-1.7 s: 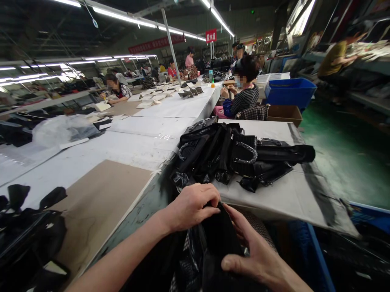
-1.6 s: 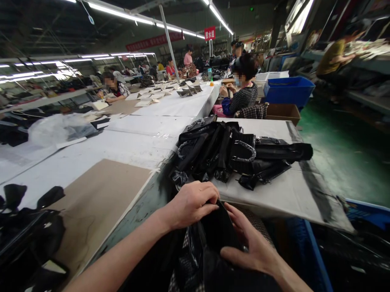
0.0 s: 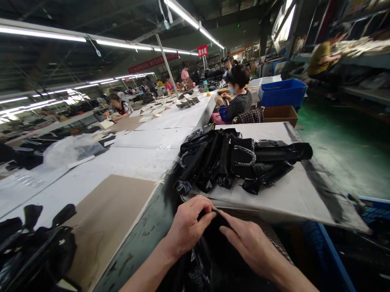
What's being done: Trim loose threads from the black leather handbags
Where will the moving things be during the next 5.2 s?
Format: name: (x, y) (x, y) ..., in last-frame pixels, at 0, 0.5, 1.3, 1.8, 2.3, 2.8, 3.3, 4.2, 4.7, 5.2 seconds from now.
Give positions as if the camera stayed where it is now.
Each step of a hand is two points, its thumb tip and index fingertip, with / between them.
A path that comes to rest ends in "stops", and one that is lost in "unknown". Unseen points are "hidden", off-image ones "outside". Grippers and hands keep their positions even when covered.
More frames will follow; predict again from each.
black leather handbag: (216, 260) (211, 260) (208, 262) (206, 264) (206, 256) (204, 253) (198, 253) (198, 255) (204, 254) (206, 250)
left hand: (212, 213)/(210, 218) (209, 215)/(206, 222) (208, 223)/(205, 229) (207, 219)/(199, 224) (197, 225)/(198, 218) (192, 227)/(196, 218) (195, 222)/(197, 215) (192, 219)/(198, 219) (203, 222)/(206, 219) (205, 217)/(201, 223)
right hand: (223, 229)/(213, 216) (217, 228)/(209, 212) (217, 221)/(206, 210) (213, 227)/(205, 216) (213, 218)/(204, 209) (210, 215)/(202, 211) (204, 217)/(203, 217) (208, 216)/(206, 224) (211, 214)/(204, 221) (217, 219)/(218, 216)

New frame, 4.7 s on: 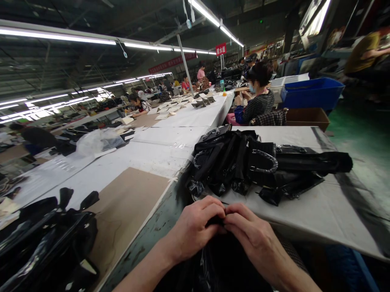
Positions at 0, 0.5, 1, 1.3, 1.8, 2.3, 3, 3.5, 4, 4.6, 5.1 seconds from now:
black leather handbag: (222, 266) (225, 262) (229, 265) (229, 266) (225, 272) (226, 267) (223, 265) (222, 256) (228, 258) (237, 271) (234, 273)
left hand: (221, 229)/(225, 227) (224, 224)/(219, 231) (221, 223)/(219, 231) (221, 222)/(219, 232) (222, 224)/(219, 234) (221, 226)/(223, 232) (216, 226)/(217, 224) (216, 219)/(217, 219) (218, 216)/(216, 219) (216, 216)/(220, 212) (213, 217)/(211, 226)
right hand: (231, 222)/(222, 229) (236, 228)/(238, 225) (236, 229)/(229, 222) (235, 228)/(230, 227) (232, 231)/(224, 221) (231, 226)/(222, 223) (232, 222)/(221, 218) (230, 218)/(220, 217) (229, 218)/(221, 215) (239, 220)/(227, 207) (242, 225)/(229, 208)

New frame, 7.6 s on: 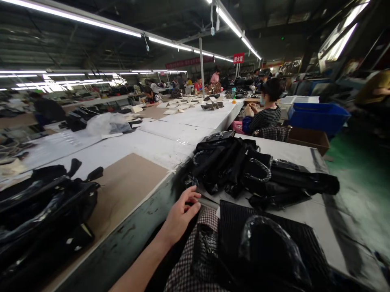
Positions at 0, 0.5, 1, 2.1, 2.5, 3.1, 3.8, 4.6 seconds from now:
black leather handbag: hidden (258, 248) (222, 249) (214, 254) (203, 237) (194, 230) (196, 243) (199, 237)
left hand: (202, 204)/(199, 191) (240, 270)/(240, 260) (196, 228)/(201, 230) (198, 230)/(213, 214) (197, 219)/(206, 216) (187, 213)/(190, 208) (196, 212)/(192, 217) (200, 208)/(207, 204)

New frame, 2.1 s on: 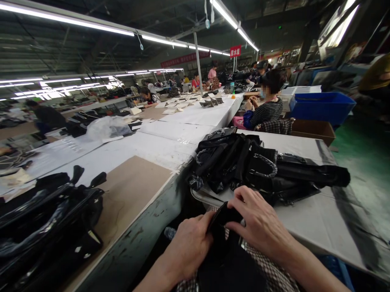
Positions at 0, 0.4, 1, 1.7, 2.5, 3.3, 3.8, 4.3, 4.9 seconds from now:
black leather handbag: (227, 258) (213, 240) (204, 233) (206, 246) (209, 241) (212, 241) (209, 239) (211, 242) (221, 245)
left hand: (208, 233)/(222, 216) (205, 221)/(215, 218) (195, 215)/(198, 210) (204, 214)/(200, 219) (208, 209)/(215, 205) (212, 211)/(211, 208) (212, 208)/(215, 210) (216, 212)/(215, 214) (208, 201)/(209, 210)
right hand: (231, 222)/(231, 213) (222, 201)/(223, 206) (214, 197)/(213, 201) (215, 204)/(217, 209) (217, 206)/(217, 213) (227, 210)/(226, 213) (224, 207)/(223, 213) (225, 207)/(224, 213) (231, 221)/(223, 215)

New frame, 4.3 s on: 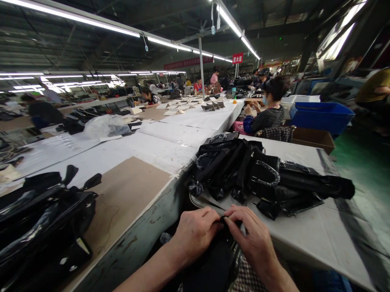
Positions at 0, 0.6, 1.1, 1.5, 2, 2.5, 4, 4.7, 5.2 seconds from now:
black leather handbag: (214, 260) (228, 265) (225, 274) (227, 269) (225, 269) (229, 275) outside outside (237, 286)
left hand: (220, 224)/(218, 226) (211, 212)/(213, 222) (204, 230)/(206, 237) (199, 236)/(222, 230) (205, 229)/(227, 222) (233, 227)/(239, 232) (235, 263)/(223, 266) (229, 251)/(222, 252) (238, 237)/(233, 240)
right hand: (230, 219)/(230, 226) (240, 239)/(232, 231) (240, 282)/outside (263, 277)/(252, 260) (258, 269)/(233, 244) (258, 268)/(246, 270) (250, 264)/(237, 263) (253, 269)/(243, 255) (254, 268)/(248, 243)

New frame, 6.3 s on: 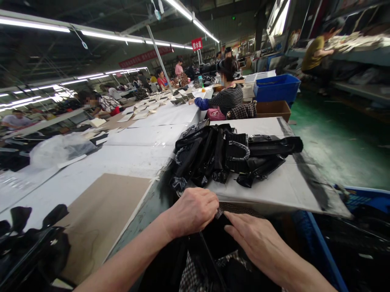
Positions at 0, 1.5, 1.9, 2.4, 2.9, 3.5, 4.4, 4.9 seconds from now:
black leather handbag: (216, 253) hidden (211, 232) (209, 253) (208, 253) (211, 254) (212, 252) (213, 249)
left hand: (217, 210)/(216, 211) (207, 210)/(208, 214) (210, 214)/(210, 218) (212, 217)/(207, 221) (203, 217)/(206, 214) (199, 217)/(203, 221) (205, 215)/(203, 220) (210, 211)/(208, 216)
right hand: (229, 224)/(221, 224) (225, 200)/(224, 208) (216, 228)/(216, 218) (217, 220)/(218, 231) (219, 221)/(229, 236) (221, 223)/(224, 236) (220, 222)/(209, 218) (222, 220)/(214, 221)

